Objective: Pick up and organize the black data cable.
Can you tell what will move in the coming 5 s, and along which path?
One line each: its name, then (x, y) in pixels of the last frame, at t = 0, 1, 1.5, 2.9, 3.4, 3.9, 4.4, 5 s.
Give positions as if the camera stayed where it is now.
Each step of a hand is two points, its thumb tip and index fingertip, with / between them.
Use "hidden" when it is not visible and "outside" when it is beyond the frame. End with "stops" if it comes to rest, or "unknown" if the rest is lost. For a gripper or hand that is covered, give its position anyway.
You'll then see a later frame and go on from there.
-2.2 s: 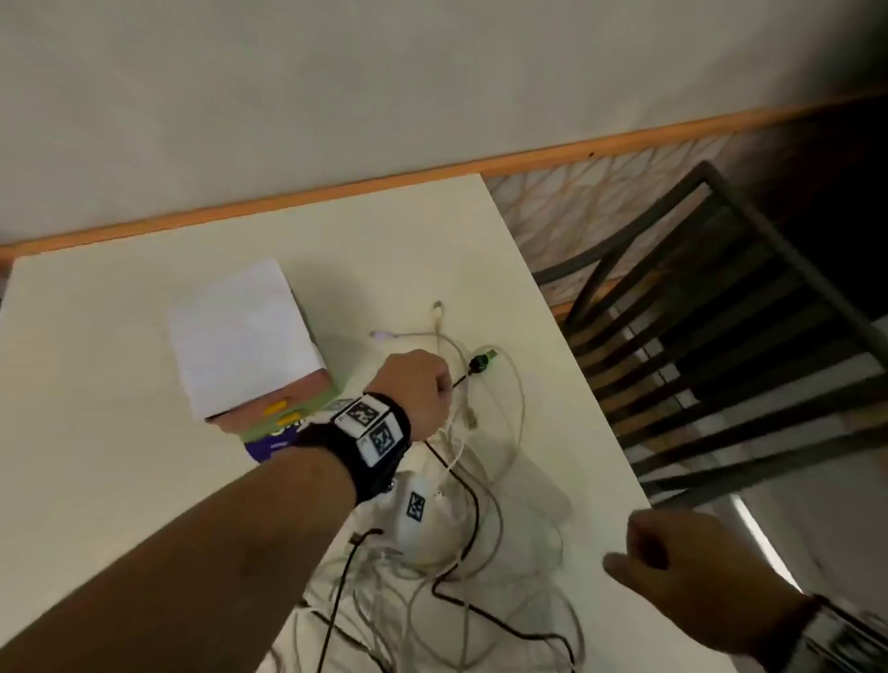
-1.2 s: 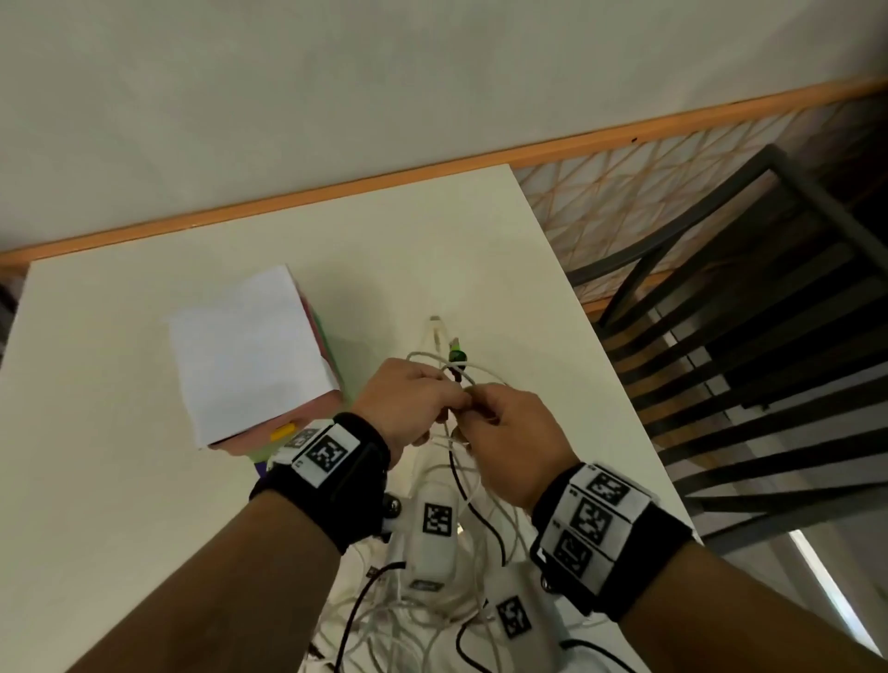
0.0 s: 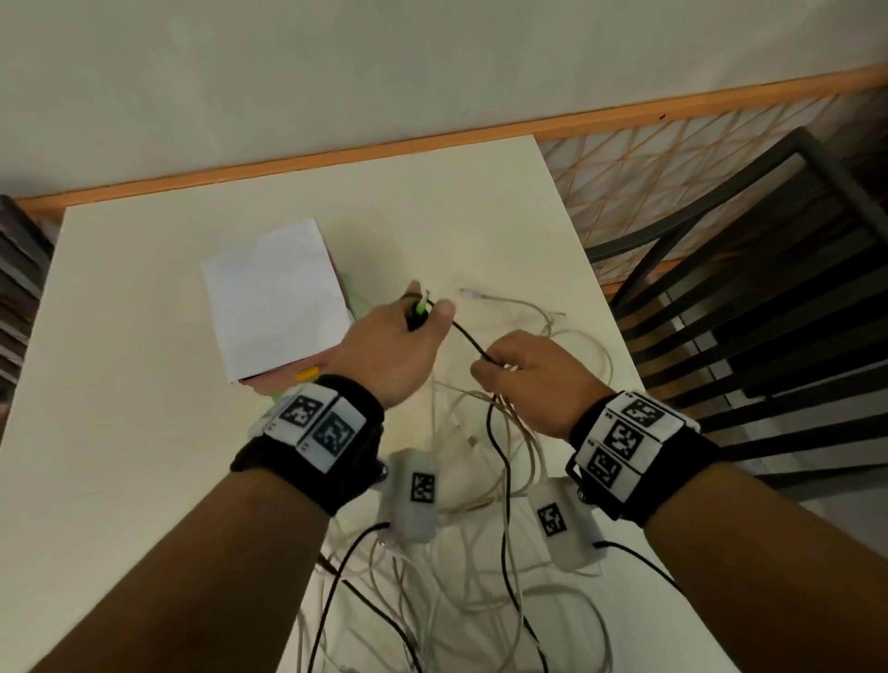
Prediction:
black data cable with green plugs: (491, 416) (493, 458) (395, 264) (418, 251) (482, 392) (582, 444) (585, 526) (513, 421)
white data cable: (605, 354) (605, 354) (605, 354) (605, 354) (605, 354) (605, 354) (605, 354) (540, 344)
left hand: (460, 308)/(443, 314) (467, 315)/(467, 344) (499, 338)/(479, 365) (481, 244)/(494, 244) (739, 409)/(703, 434) (787, 422)/(761, 478) (600, 436)/(642, 474) (473, 385)/(447, 383)
right hand: (469, 364)/(478, 389) (465, 383)/(478, 408) (471, 390)/(471, 405) (530, 337)/(516, 352) (733, 407)/(718, 425) (731, 501)/(698, 462) (627, 421)/(591, 393) (551, 354)/(545, 339)

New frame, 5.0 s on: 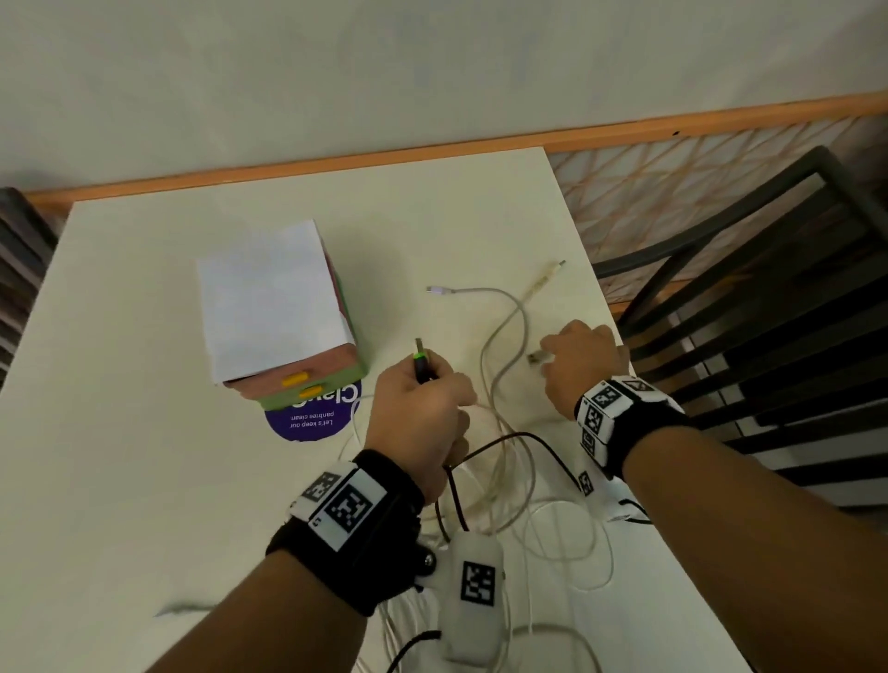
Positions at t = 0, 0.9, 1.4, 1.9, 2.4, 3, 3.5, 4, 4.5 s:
black data cable with green plugs: (506, 437) (504, 475) (561, 486) (547, 485) (524, 478) (502, 487) (497, 500) (504, 520) (517, 528)
white data cable: (541, 358) (510, 379) (540, 406) (517, 411) (423, 293) (340, 229) (379, 219) (330, 305) (465, 219)
left hand: (466, 397)/(437, 393) (499, 315)/(523, 357) (542, 334)/(448, 407) (525, 309)/(524, 302) (541, 311)/(556, 313) (503, 296)/(504, 330) (493, 318)/(507, 347) (504, 314)/(511, 339) (552, 355)/(551, 376)
right hand: (552, 368)/(547, 353) (505, 372)/(485, 362) (539, 394)/(563, 407) (528, 367)/(509, 385) (514, 381)/(501, 388) (521, 389)/(503, 409) (522, 390)/(507, 422) (525, 403)/(508, 427) (541, 411)/(529, 423)

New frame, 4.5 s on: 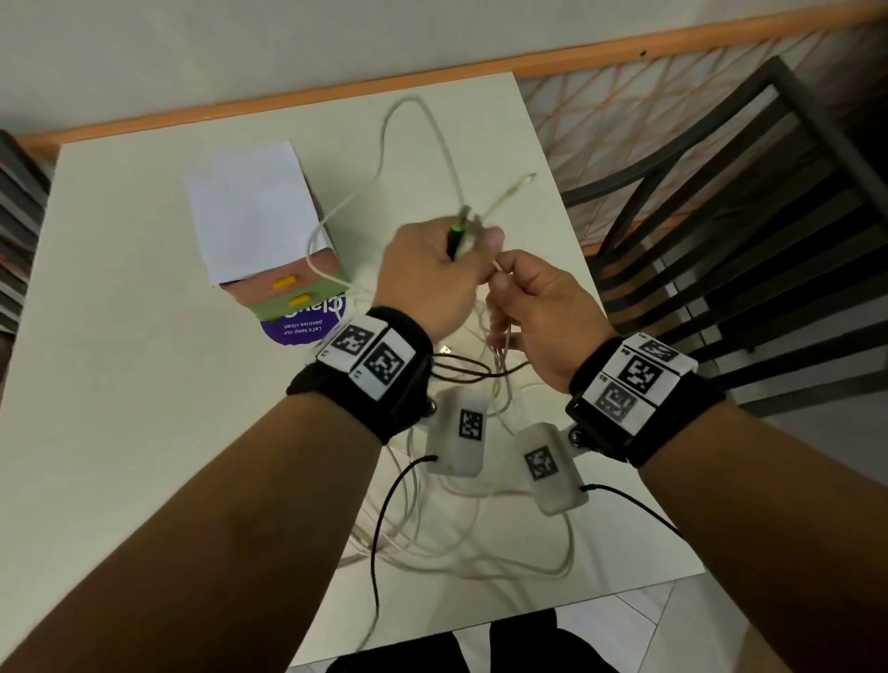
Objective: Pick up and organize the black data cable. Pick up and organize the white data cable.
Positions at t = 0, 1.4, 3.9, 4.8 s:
black data cable with green plugs: (469, 370) (602, 346) (666, 411) (519, 362)
white data cable: (409, 100) (584, 161) hidden (462, 269)
left hand: (492, 225)/(493, 245) (705, 172)/(712, 206) (672, 313)/(696, 319) (495, 270)/(459, 295)
right hand: (490, 282)/(476, 285) (655, 284)/(633, 284) (665, 306)/(638, 251) (516, 292)/(518, 296)

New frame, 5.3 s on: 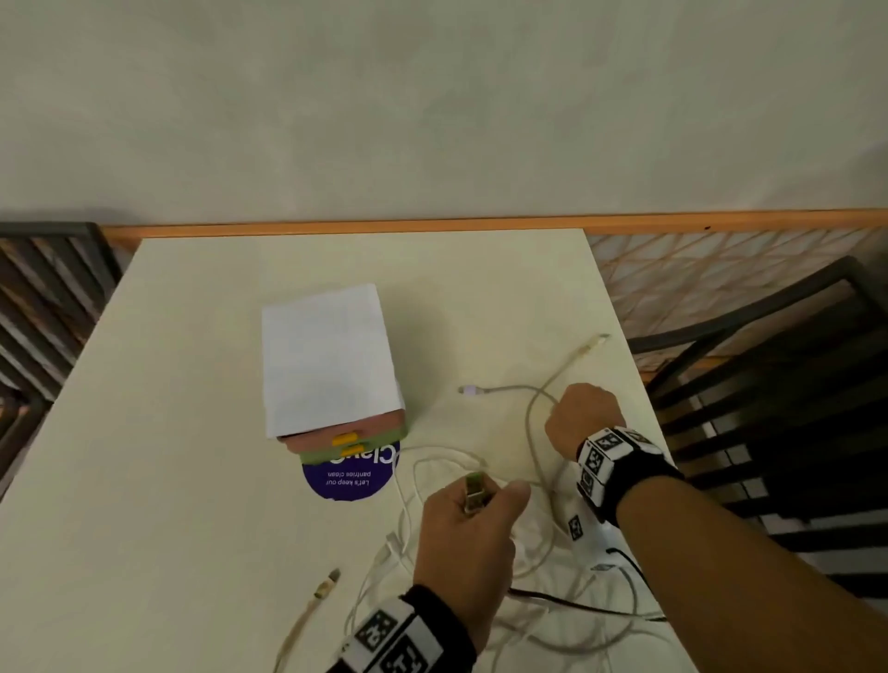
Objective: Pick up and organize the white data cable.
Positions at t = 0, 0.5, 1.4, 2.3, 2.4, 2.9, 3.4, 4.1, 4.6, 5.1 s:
black data cable with green plugs: (555, 599) (572, 523) (599, 600) (581, 619) (582, 633) (580, 654) (569, 651) (608, 646) outside outside
white data cable: (476, 497) (540, 522) (545, 446) (535, 471) (534, 474) (541, 500) (542, 486) (543, 464) (840, 527) outside
grey-white cable with lilac plug: (534, 390) (533, 471) (595, 478) (588, 486) (603, 618) (498, 414) (510, 396) (611, 468) outside outside
left hand: (523, 489)/(490, 528) (503, 385)/(497, 425) (601, 429)/(601, 413) (571, 434)/(582, 459) (591, 457)/(601, 474) (588, 472)/(597, 478) (592, 471)/(580, 489) (625, 457)/(626, 471) outside outside
right hand: (556, 405)/(561, 406) (570, 504)/(580, 508) (593, 502)/(606, 553) (582, 505)/(603, 561) (586, 511)/(601, 559) (573, 525)/(545, 542) (561, 530)/(551, 559) (609, 516)/(602, 562) (876, 603)/(824, 622) outside

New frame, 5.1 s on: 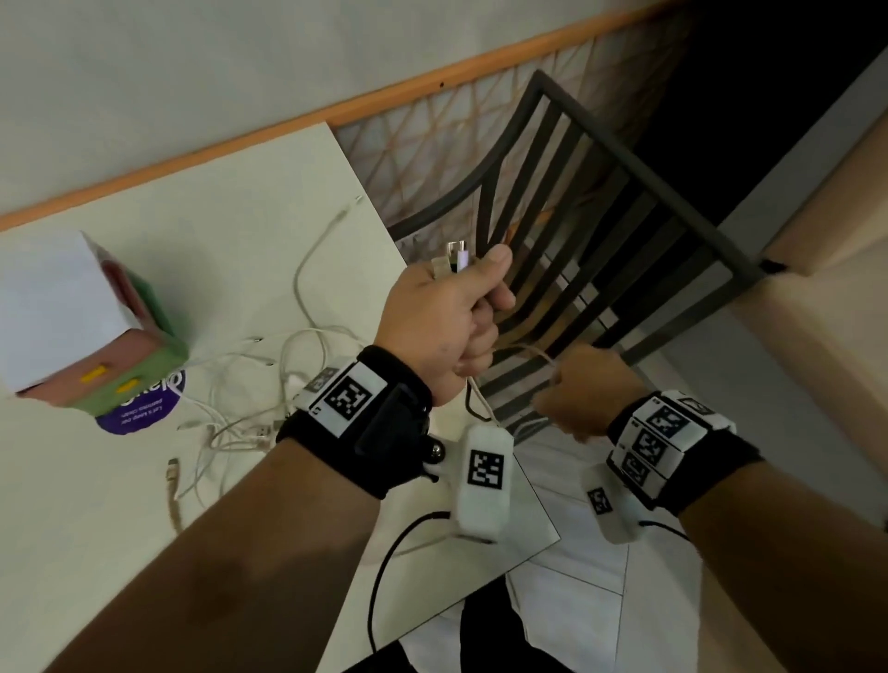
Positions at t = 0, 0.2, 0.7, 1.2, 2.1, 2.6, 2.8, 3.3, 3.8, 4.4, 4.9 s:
black data cable with green plugs: (470, 402) (447, 253) (426, 396) (405, 415) (367, 418) (351, 420) (308, 422) (259, 442) (279, 429) (206, 393) (242, 412)
white data cable: (441, 265) (429, 274) (379, 306) (351, 287) (298, 253) (346, 399) (307, 415) (261, 429) (284, 409) (253, 411) (222, 414)
grey-white cable with lilac plug: (524, 348) (453, 266) (399, 304) (368, 284) (312, 247) (214, 323) (155, 352) (169, 364) (178, 339) (103, 345) (143, 341)
thin white data cable: hidden hidden (292, 381) (292, 381) (292, 381) (292, 381) (292, 381) (288, 378) (228, 317) (215, 377) (244, 323)
left hand: (498, 250)/(501, 306) (495, 254)/(455, 315) (434, 324)/(404, 339) (289, 294)/(286, 253) (378, 249)/(332, 281) (253, 309)/(220, 338) (208, 345)/(176, 375) (221, 354)/(178, 389) (246, 322)/(202, 367) (122, 313)/(150, 354) (172, 307)/(165, 361)
right hand: (540, 399)/(548, 407) (452, 408)/(431, 366) (431, 373)/(395, 290) (347, 354)/(329, 304) (354, 363)/(381, 372) (429, 423)/(429, 415) (331, 347)/(352, 364) (302, 365)/(309, 364) (252, 343)/(258, 350) (241, 384)/(232, 389) (243, 329)/(274, 331)

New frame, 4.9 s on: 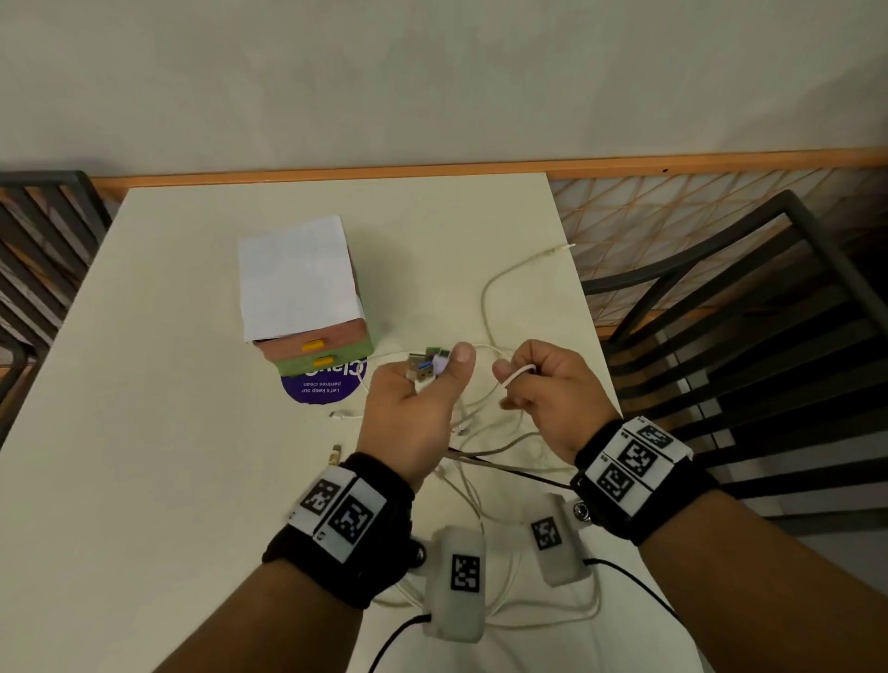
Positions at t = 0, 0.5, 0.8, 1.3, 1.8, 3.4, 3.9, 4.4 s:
black data cable with green plugs: (513, 472) (516, 480) (515, 470) (539, 489) (684, 527) outside (726, 553) (693, 538)
white data cable: (493, 465) (489, 456) (487, 452) (467, 352) (662, 356) (856, 426) (695, 440) (714, 416)
grey-white cable with lilac plug: (440, 364) (437, 343) (414, 330) (492, 344) (688, 356) outside (716, 442) (672, 416)
thin white data cable: (516, 373) (478, 369) (475, 365) (525, 378) (713, 425) outside (724, 459) (699, 542)
left hand: (470, 339)/(459, 393) (469, 326)/(469, 336) (457, 322)/(463, 319) (525, 352)/(531, 360) (721, 364)/(694, 416) outside (743, 474)/(775, 493) (712, 434)/(720, 434)
right hand: (492, 370)/(519, 383) (490, 379)/(478, 408) (504, 387)/(501, 424) (529, 384)/(522, 413) (703, 443)/(680, 439) (722, 495)/(707, 476) (771, 506)/(730, 394) (692, 441)/(662, 366)

